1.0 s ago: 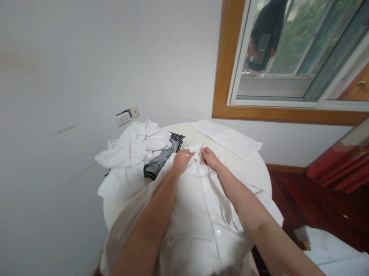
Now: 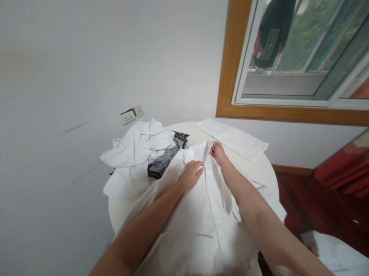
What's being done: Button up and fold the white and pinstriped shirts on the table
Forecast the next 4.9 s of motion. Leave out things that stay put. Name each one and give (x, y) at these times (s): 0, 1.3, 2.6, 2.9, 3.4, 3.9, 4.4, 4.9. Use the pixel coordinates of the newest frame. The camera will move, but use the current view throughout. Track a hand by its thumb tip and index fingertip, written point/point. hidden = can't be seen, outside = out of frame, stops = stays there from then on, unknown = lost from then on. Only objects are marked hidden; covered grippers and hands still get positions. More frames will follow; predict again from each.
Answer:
left hand: (203, 169)/(204, 166) (204, 169)/(204, 168) (197, 154)/(199, 150) (198, 148)/(200, 147) (200, 163)/(202, 161) (202, 164)/(204, 161) (201, 163)/(202, 163) (202, 163)/(201, 163)

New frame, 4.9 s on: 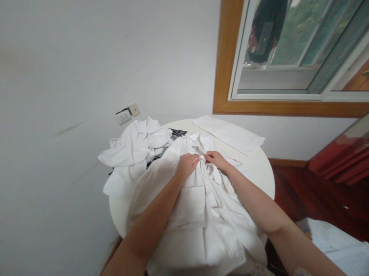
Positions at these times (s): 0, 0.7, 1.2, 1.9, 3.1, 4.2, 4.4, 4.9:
white button-up shirt: (199, 201) (199, 200) (199, 200) (199, 199) (200, 196) stops
left hand: (200, 159)/(199, 159) (200, 160)/(200, 160) (201, 160)/(199, 162) (199, 159)/(198, 163) (195, 158)/(199, 156) (200, 165)/(201, 164) stops
right hand: (204, 155)/(207, 162) (204, 158)/(207, 163) (205, 161)/(209, 163) (203, 164)/(199, 160) (210, 147)/(210, 146) (208, 164)/(202, 156) (203, 168)/(199, 164) (204, 167)/(204, 166)

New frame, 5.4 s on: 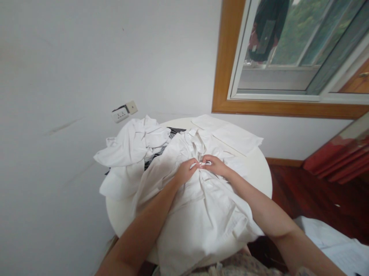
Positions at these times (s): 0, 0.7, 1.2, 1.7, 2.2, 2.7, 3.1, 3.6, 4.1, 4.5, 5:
left hand: (199, 164)/(199, 167) (190, 155)/(192, 158) (196, 157)/(200, 151) (200, 162)/(202, 159) (201, 163)/(202, 160) (201, 163)/(202, 164) stops
right hand: (200, 167)/(204, 165) (204, 159)/(206, 158) (210, 145)/(211, 145) (212, 147)/(213, 148) (211, 147)/(212, 149) stops

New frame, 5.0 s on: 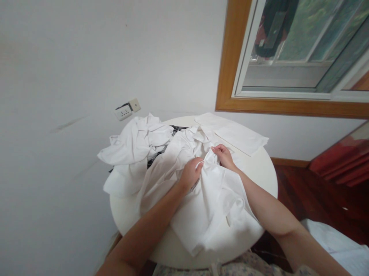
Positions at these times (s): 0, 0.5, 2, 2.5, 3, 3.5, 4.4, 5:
white button-up shirt: (203, 188) (203, 189) (201, 190) (200, 191) (200, 193) (198, 189) (209, 173) (127, 114)
left hand: (202, 163)/(204, 162) (202, 164)/(204, 164) (201, 168)/(202, 167) (201, 165)/(203, 162) (200, 174)/(189, 153) (182, 168)/(186, 159) (188, 141)/(187, 130) (137, 110)/(118, 91)
right hand: (212, 148)/(215, 151) (211, 150)/(214, 151) (206, 165)/(203, 166) (209, 162)/(207, 164) (209, 171)/(211, 152) (211, 166)/(207, 153) (235, 138)/(226, 138) (219, 143)/(215, 148)

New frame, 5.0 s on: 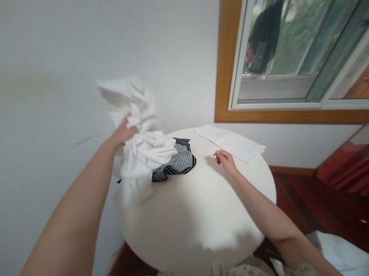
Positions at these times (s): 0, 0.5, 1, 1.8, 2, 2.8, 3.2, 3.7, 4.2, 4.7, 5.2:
white button-up shirt: (138, 130) (150, 158) (145, 151) stops
white collared shirt: (232, 143) (231, 143) (226, 144) (213, 166) (212, 168) (215, 179) (212, 186) (209, 185) (213, 203) (216, 208) (216, 207)
left hand: (146, 127)/(131, 112) (159, 143)/(145, 128) (175, 150)/(178, 144) (191, 171)/(191, 163) (190, 169)/(190, 160) (205, 188)/(208, 186) (204, 200)/(202, 200) (199, 211)/(200, 213) (198, 171)/(201, 171) (206, 163)/(209, 158) (209, 159)/(204, 160)
right hand: (217, 152)/(214, 157) (223, 151)/(225, 144) (231, 152)/(232, 157) (216, 156)/(218, 151) (215, 155)/(219, 154) (232, 178)/(223, 169) (226, 149)/(226, 152) (214, 157)/(209, 156) (212, 182)/(210, 173) (213, 175)/(210, 165) (226, 163)/(232, 164)

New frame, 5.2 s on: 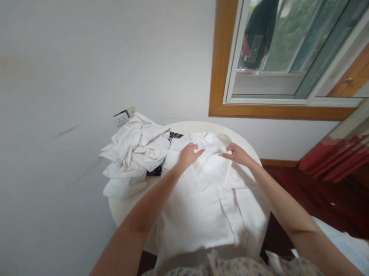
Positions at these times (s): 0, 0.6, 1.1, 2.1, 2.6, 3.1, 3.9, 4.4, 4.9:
white collared shirt: (210, 193) (206, 193) (205, 199) stops
left hand: (203, 151)/(198, 152) (179, 144)/(182, 137) (204, 169)/(203, 160) (198, 149)/(203, 145) (200, 154)/(203, 153) (201, 156)/(202, 158) (201, 156)/(202, 157) (203, 156)/(201, 158) (199, 155)/(197, 156)
right hand: (220, 155)/(225, 156) (227, 145)/(225, 140) (212, 167)/(211, 159) (205, 154)/(205, 155) (204, 152)/(206, 156) (204, 151)/(207, 157) (203, 151)/(205, 156) (202, 152)/(202, 157) (200, 159)/(199, 157)

